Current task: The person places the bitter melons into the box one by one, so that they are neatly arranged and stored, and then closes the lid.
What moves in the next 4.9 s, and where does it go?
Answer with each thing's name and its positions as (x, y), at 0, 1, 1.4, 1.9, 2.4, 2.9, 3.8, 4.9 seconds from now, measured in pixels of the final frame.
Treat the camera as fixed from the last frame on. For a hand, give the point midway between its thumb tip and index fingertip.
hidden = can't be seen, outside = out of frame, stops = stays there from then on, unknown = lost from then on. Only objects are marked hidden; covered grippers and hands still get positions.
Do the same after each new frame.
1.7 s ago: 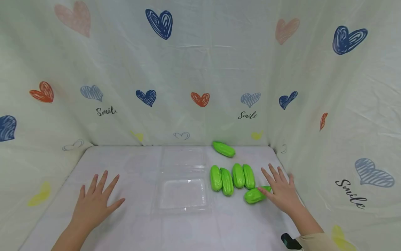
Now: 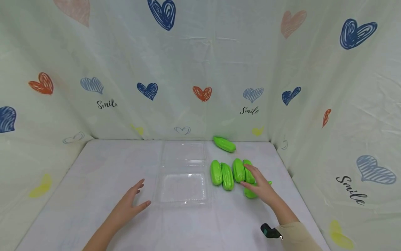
green bitter melon: (216, 172) (216, 172) (216, 172) (216, 172) (216, 172) (215, 172) (215, 172) (219, 164)
left hand: (144, 192) (150, 197) stops
right hand: (242, 174) (227, 170) (221, 170) (216, 168) (213, 170) (212, 172) (211, 173) (215, 165)

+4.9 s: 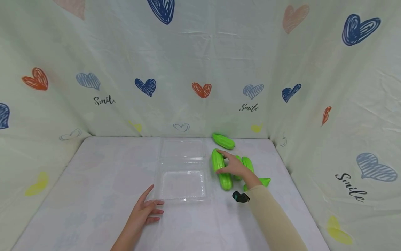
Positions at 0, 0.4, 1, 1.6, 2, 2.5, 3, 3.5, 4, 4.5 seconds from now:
green bitter melon: (218, 161) (218, 160) (208, 162) (192, 169) (184, 171) (174, 176) (170, 180) (169, 182) stops
right hand: (214, 162) (215, 161) (206, 164) (189, 171) (180, 173) (170, 178) (165, 181) (163, 184) stops

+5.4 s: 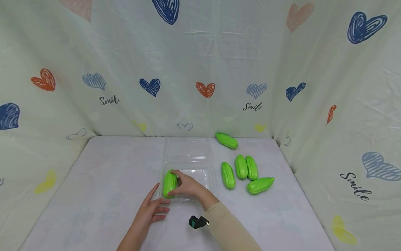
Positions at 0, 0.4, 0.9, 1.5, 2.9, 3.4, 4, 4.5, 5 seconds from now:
right hand: (165, 185) (165, 186) (165, 187) (166, 188) (193, 173) (208, 170) (220, 171) (224, 172) (225, 174)

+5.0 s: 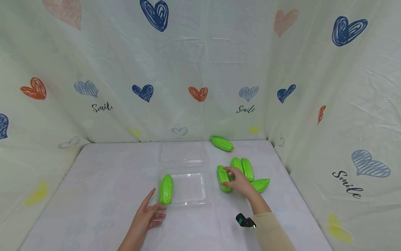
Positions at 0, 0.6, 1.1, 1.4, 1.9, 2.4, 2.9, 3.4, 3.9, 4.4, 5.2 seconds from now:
green bitter melon: (224, 178) (222, 178) (222, 178) (222, 178) (222, 178) (222, 175) (212, 173) (200, 177) (191, 181) (187, 185) (181, 187)
right hand: (220, 177) (218, 179) (218, 181) (218, 181) (218, 181) (219, 176) (210, 175) (198, 179) (188, 183) (183, 186) (177, 188)

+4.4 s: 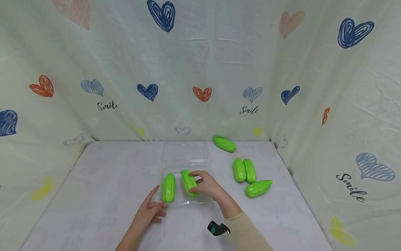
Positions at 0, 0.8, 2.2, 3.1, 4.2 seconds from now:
green bitter melon: (189, 183) (184, 185) (182, 186) stops
right hand: (186, 184) (180, 187) (177, 187) stops

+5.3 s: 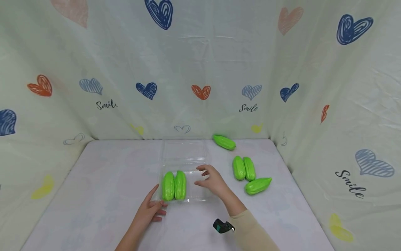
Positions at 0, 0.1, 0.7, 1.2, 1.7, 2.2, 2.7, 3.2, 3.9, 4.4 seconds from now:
right hand: (193, 177) (196, 177) (213, 174) (225, 174) (235, 171) (238, 169) (237, 169) (235, 170) (230, 171) (229, 172)

